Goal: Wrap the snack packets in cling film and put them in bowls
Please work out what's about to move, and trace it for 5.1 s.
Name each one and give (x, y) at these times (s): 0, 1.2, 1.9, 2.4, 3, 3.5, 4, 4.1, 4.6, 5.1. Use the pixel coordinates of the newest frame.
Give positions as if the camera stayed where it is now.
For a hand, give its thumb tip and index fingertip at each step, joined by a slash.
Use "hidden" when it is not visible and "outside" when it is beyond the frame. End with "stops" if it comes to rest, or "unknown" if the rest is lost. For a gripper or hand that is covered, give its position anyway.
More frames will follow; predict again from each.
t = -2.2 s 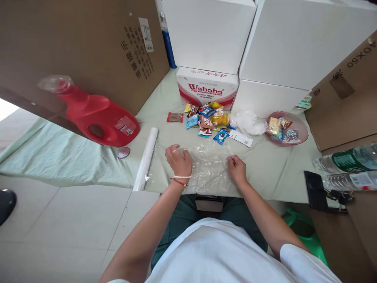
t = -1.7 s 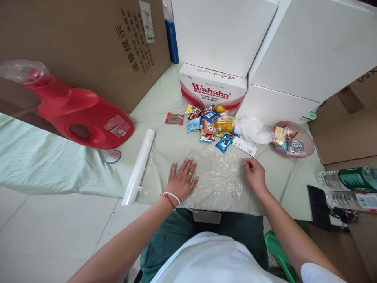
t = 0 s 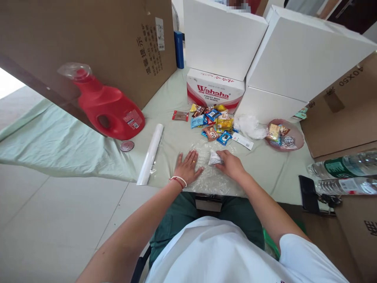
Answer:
white-backed snack packet: (215, 158) (213, 163) (213, 163) (210, 162) (214, 164) (213, 164) (204, 158) (210, 158) (269, 142) (275, 142)
clear cling film sheet: (213, 171) (213, 163) (213, 161) (211, 163) (217, 166) (217, 165) (199, 162) (209, 158) (269, 142) (275, 142)
left hand: (203, 167)/(200, 153) (192, 158)/(192, 163) (206, 155)/(191, 143) (191, 158)/(190, 156) (215, 173)/(219, 164) (209, 175)/(217, 162) (193, 173)/(194, 163) (186, 170)/(188, 164) (190, 171)/(192, 169) (188, 171)/(191, 169)
right hand: (217, 165)/(216, 153) (233, 157)/(231, 159) (216, 149)/(214, 149) (215, 172)/(205, 166) (218, 188)/(213, 186) (229, 166)/(228, 167) (203, 160)/(206, 157) (198, 164)/(205, 158) (264, 148)/(260, 142) unknown

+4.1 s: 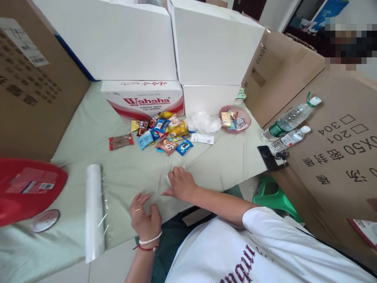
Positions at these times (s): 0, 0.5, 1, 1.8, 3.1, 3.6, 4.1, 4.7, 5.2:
white-backed snack packet: (176, 175) (224, 133) (230, 130) (238, 126) stops
clear cling film sheet: (176, 175) (224, 133) (230, 130) (238, 126) stops
clear cling film sheet: hidden hidden hidden (202, 126) (195, 185) (194, 177) (185, 185) (185, 185) (183, 189)
left hand: (152, 204)/(151, 196) (159, 200)/(161, 197) (158, 201)/(160, 196) (159, 202)/(162, 199) (177, 180)/(187, 185) (183, 181)/(184, 186) (159, 184)/(155, 185) (172, 187)/(161, 175) (173, 187)/(160, 175)
right hand: (164, 188)/(171, 177) (222, 139)/(217, 135) unknown

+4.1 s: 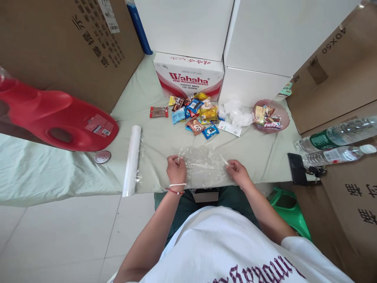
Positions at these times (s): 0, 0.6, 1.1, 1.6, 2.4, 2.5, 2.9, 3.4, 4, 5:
brown snack packet: (195, 126) (195, 126) (195, 125) (204, 137) (198, 161) stops
clear cling film sheet: (204, 165) (203, 165) (200, 168) (200, 168) (200, 168) (200, 168) (201, 166) (198, 157) (197, 159) (209, 159)
left hand: (182, 157)/(178, 156) (192, 163)/(185, 150) (192, 164)/(184, 150) (190, 163)/(184, 150) (188, 161)/(183, 150) (185, 161)/(181, 149) (176, 196)/(188, 181) (164, 161)/(161, 159) (199, 170)/(204, 159) (198, 164)/(202, 161)
right hand: (227, 163)/(229, 162) (220, 149)/(220, 147) (197, 127)/(201, 125) (204, 142)/(203, 133) (201, 163)/(194, 153) (202, 166)/(196, 153) (226, 186)/(220, 175) (220, 149)/(217, 146) (198, 144)/(195, 145) (205, 171)/(196, 171)

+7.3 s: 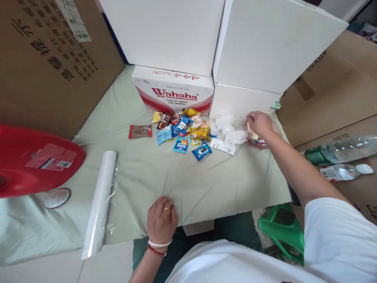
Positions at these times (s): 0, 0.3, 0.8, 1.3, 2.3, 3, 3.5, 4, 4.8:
brown snack packet: (250, 124) (266, 129) stops
clear cling film sheet: (250, 124) (266, 130) (266, 130) (266, 130) hidden hidden hidden hidden hidden
clear cling film sheet: hidden (218, 127) (236, 145) (209, 194) (208, 192) (197, 198) (190, 196) (189, 192) (192, 182)
left hand: (170, 206)/(174, 204) (169, 208)/(174, 206) (172, 208)/(174, 205) (206, 197)/(201, 193) (185, 185)/(183, 189) (175, 215)/(173, 221) (173, 223)/(174, 233) (140, 220)/(146, 218) (161, 185)/(162, 190)
right hand: (250, 119)/(247, 118) (218, 131)/(217, 125) (239, 149)/(239, 147) (222, 204)/(221, 199) (239, 209)/(234, 209) (215, 188)/(214, 187) (196, 193)/(200, 194) (205, 176)/(209, 180) (214, 172)/(215, 176)

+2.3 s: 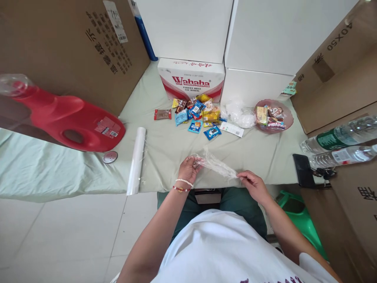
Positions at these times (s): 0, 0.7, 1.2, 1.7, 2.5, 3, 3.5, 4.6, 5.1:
clear cling film sheet: (216, 166) (206, 167) (200, 167) (199, 163) (202, 156) (206, 160) (215, 161) (205, 162) (207, 162)
left hand: (196, 155)/(195, 159) (188, 173)/(186, 176) (186, 179)/(187, 184) (163, 173)/(167, 173) (178, 152)/(178, 156) (194, 173)/(200, 171) (211, 163)/(206, 164) (192, 162)/(187, 150) (193, 166)/(186, 151)
right hand: (242, 177)/(237, 177) (220, 155)/(220, 158) (205, 163)/(209, 164) (212, 147)/(216, 152) (220, 144)/(222, 149) (217, 151)/(217, 156) (223, 153)/(222, 156) (230, 151)/(228, 152) (225, 161)/(224, 153)

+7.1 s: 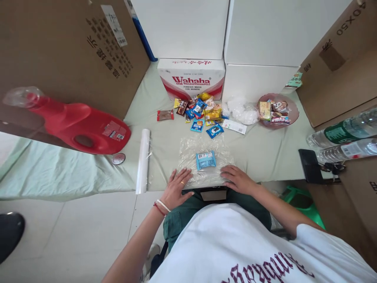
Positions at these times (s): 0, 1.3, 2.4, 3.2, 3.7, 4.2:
clear cling film sheet: (206, 164) (204, 158) (210, 161) (214, 160) (212, 160) (209, 159)
left hand: (192, 188)/(194, 176) (201, 166)/(205, 159) (194, 162)/(192, 164) (202, 170)/(210, 162) (207, 167)/(212, 162) (207, 165)/(211, 160)
right hand: (224, 182)/(219, 176) (202, 147)/(202, 148) (207, 169)/(198, 167) (224, 149)/(217, 149) (225, 163)/(214, 153) (217, 161)/(212, 160)

